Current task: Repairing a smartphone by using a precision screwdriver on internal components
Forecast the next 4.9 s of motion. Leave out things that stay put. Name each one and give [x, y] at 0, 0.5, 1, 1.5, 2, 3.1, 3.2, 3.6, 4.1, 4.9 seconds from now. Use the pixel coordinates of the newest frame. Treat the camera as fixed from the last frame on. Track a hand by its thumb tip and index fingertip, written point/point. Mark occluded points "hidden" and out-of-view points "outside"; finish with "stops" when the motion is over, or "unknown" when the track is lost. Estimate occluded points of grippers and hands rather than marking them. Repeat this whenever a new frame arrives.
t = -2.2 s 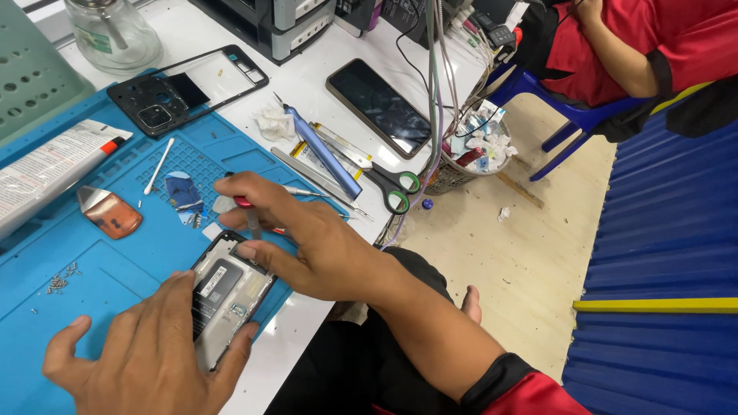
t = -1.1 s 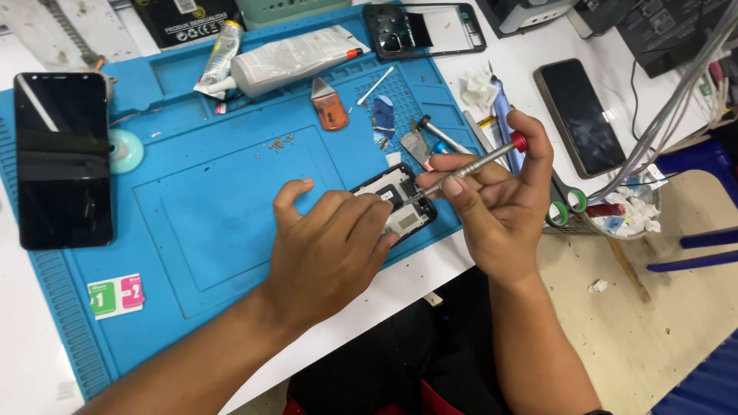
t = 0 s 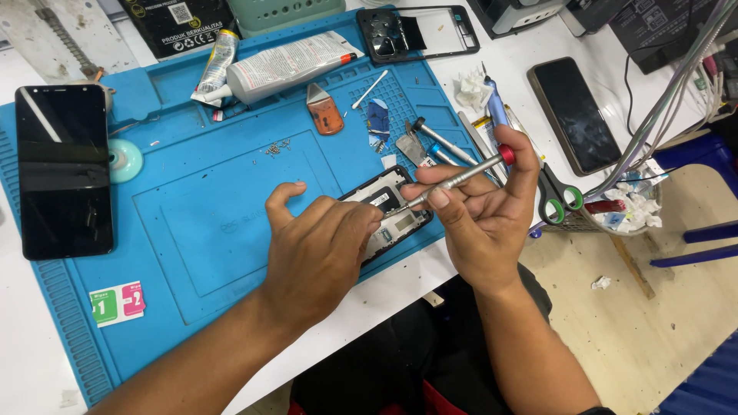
silver precision screwdriver with red cap: [452, 182] [455, 185] [451, 197] [487, 182] [479, 185] [477, 186] [476, 186] [478, 180] [464, 183] [455, 178]
left hand: [367, 212]/[372, 225] [366, 214]/[372, 226] [381, 225]/[378, 212] [395, 254]/[370, 193] stops
right hand: [437, 194]/[497, 135] [439, 197]/[498, 144] [433, 213]/[494, 164] [472, 192]/[518, 139] [461, 198]/[499, 145] [460, 198]/[497, 147] [459, 198]/[496, 148] [436, 198]/[495, 149] [453, 193]/[474, 145] [428, 194]/[461, 142]

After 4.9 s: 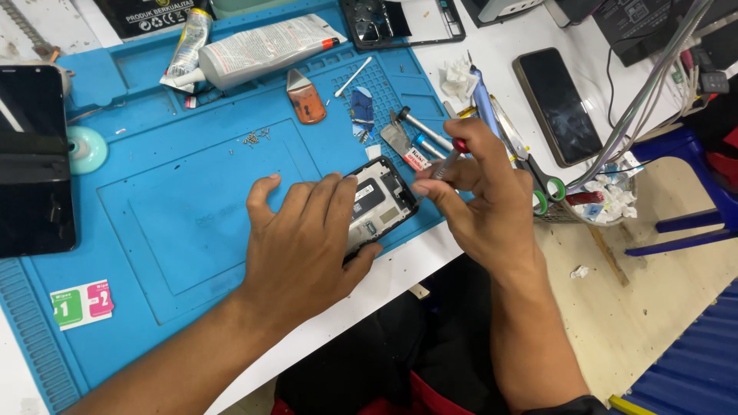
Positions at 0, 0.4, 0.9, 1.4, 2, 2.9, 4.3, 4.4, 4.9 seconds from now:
silver precision screwdriver with red cap: [442, 168] [445, 169] [439, 175] [453, 183] [446, 192] [459, 187] [447, 202] stops
left hand: [377, 246]/[350, 184] [376, 245]/[349, 184] [376, 245]/[350, 184] [382, 238]/[364, 203] [368, 217]/[371, 230] [367, 211]/[371, 222] [323, 222]/[317, 217] [330, 223]/[325, 214] [362, 208]/[356, 224]
right hand: [415, 185]/[449, 132] [416, 185]/[453, 135] [418, 188]/[448, 143] [439, 195]/[483, 137] [431, 205]/[492, 147] [445, 197]/[511, 147] [424, 217]/[474, 164] [424, 216]/[474, 162] [425, 216]/[480, 162]

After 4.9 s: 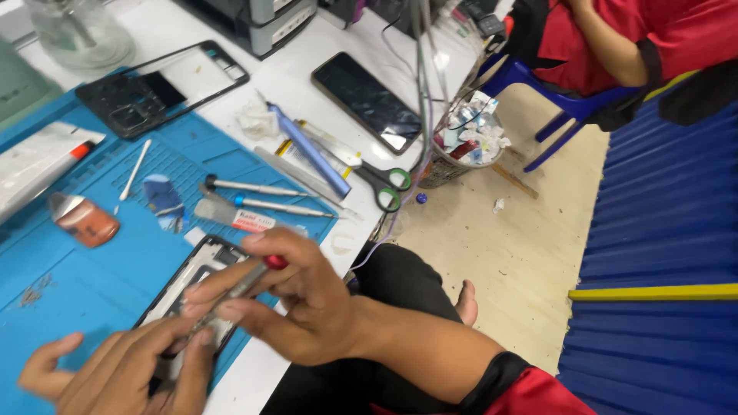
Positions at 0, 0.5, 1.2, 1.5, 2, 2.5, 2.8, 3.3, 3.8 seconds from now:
silver precision screwdriver with red cap: [236, 292] [257, 266] [234, 293] [233, 292] [208, 301] [227, 283] [223, 284] [214, 290] [189, 313]
left hand: [197, 313]/[200, 330] [232, 332]/[180, 300] [231, 335]/[172, 296] [229, 334]/[172, 297] [220, 337]/[172, 299] [230, 335]/[170, 297] [235, 331]/[167, 292] [232, 334]/[165, 296] [220, 328]/[172, 289]
right hand: [234, 311]/[245, 244] [254, 279]/[251, 231] [235, 308]/[223, 264] [231, 313]/[219, 265] [214, 314]/[185, 272] [212, 311]/[213, 255] [206, 315]/[211, 255] [206, 319]/[197, 259] [196, 334]/[168, 282]

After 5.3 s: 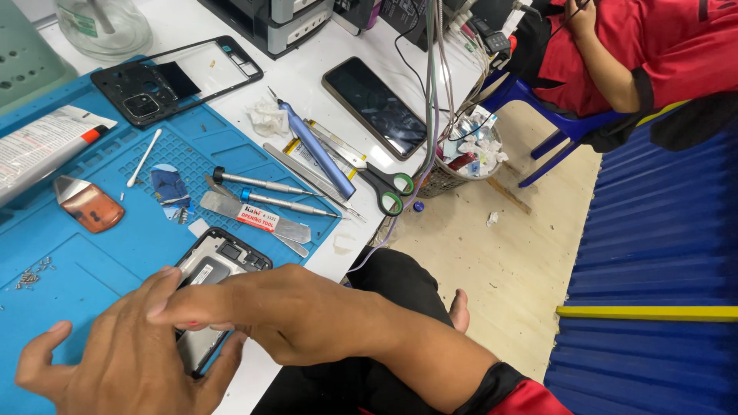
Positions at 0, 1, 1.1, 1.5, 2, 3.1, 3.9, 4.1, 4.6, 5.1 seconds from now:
silver precision screwdriver with red cap: [194, 325] [205, 311] [206, 309] [210, 304] [223, 297] [252, 280] [257, 277] [253, 282] [255, 284] [263, 270]
left hand: [234, 313]/[177, 282] [238, 318]/[168, 279] [234, 315]/[168, 276] [234, 314]/[171, 276] [235, 314]/[174, 279] [199, 310]/[205, 329] [203, 319]/[202, 334] [196, 321]/[202, 339] [192, 324]/[200, 348] [202, 310]/[195, 337]
right hand: [231, 315]/[169, 309] [235, 313]/[181, 295] [241, 313]/[177, 297] [226, 318]/[185, 281] [228, 316]/[190, 273] [246, 305]/[261, 229] [239, 307]/[277, 220] [235, 310]/[272, 228] [238, 312]/[277, 227] [256, 288]/[295, 209]

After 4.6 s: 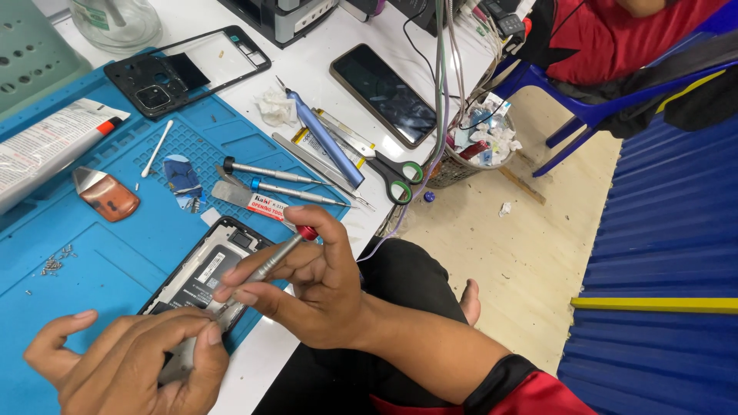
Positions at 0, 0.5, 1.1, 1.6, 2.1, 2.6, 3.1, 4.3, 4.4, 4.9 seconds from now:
silver precision screwdriver with red cap: [263, 271] [271, 258] [272, 254] [274, 251] [272, 252] [271, 253] [271, 252] [282, 239] [283, 237] [275, 241]
left hand: [203, 309]/[211, 333] [213, 296]/[206, 322] [216, 303]/[206, 320] [218, 303]/[205, 322] [215, 301]/[206, 322] [209, 298]/[205, 322] [219, 298]/[209, 319] [247, 316]/[179, 278] stops
right hand: [247, 297]/[283, 214] [264, 274]/[302, 197] [264, 265]/[304, 187] [264, 263]/[305, 187] [263, 266]/[301, 187] [262, 268]/[300, 188] [261, 267]/[299, 188] [276, 248]/[288, 195] [276, 246]/[288, 193] [270, 251]/[274, 205]

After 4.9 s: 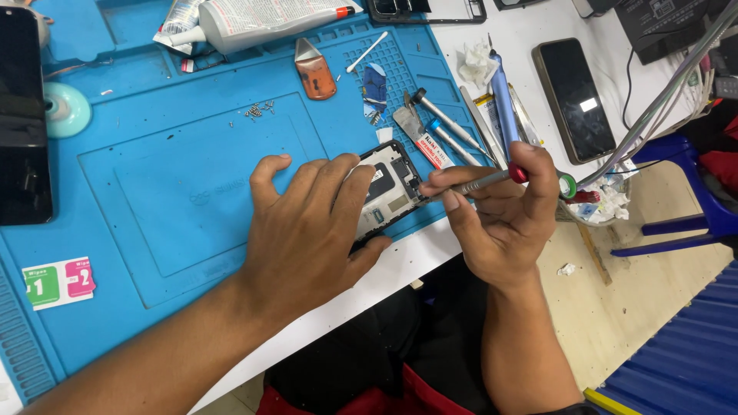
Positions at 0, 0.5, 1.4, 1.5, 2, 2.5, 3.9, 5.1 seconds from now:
silver precision screwdriver with red cap: [475, 184] [469, 181] [456, 173] [458, 169] [458, 170] [447, 176] [454, 175] [457, 175]
left hand: [391, 238]/[365, 174] [391, 239]/[365, 174] [388, 239]/[365, 177] [386, 238]/[365, 175] [385, 239]/[364, 176] [389, 238]/[364, 175] [379, 237]/[349, 172] [385, 229]/[350, 174]
right hand: [451, 192]/[512, 150] [434, 199]/[496, 152] [434, 185]/[467, 133] [414, 188]/[474, 132] [426, 194]/[470, 132] [438, 191]/[460, 137] [452, 187]/[450, 141] [440, 195]/[462, 136]

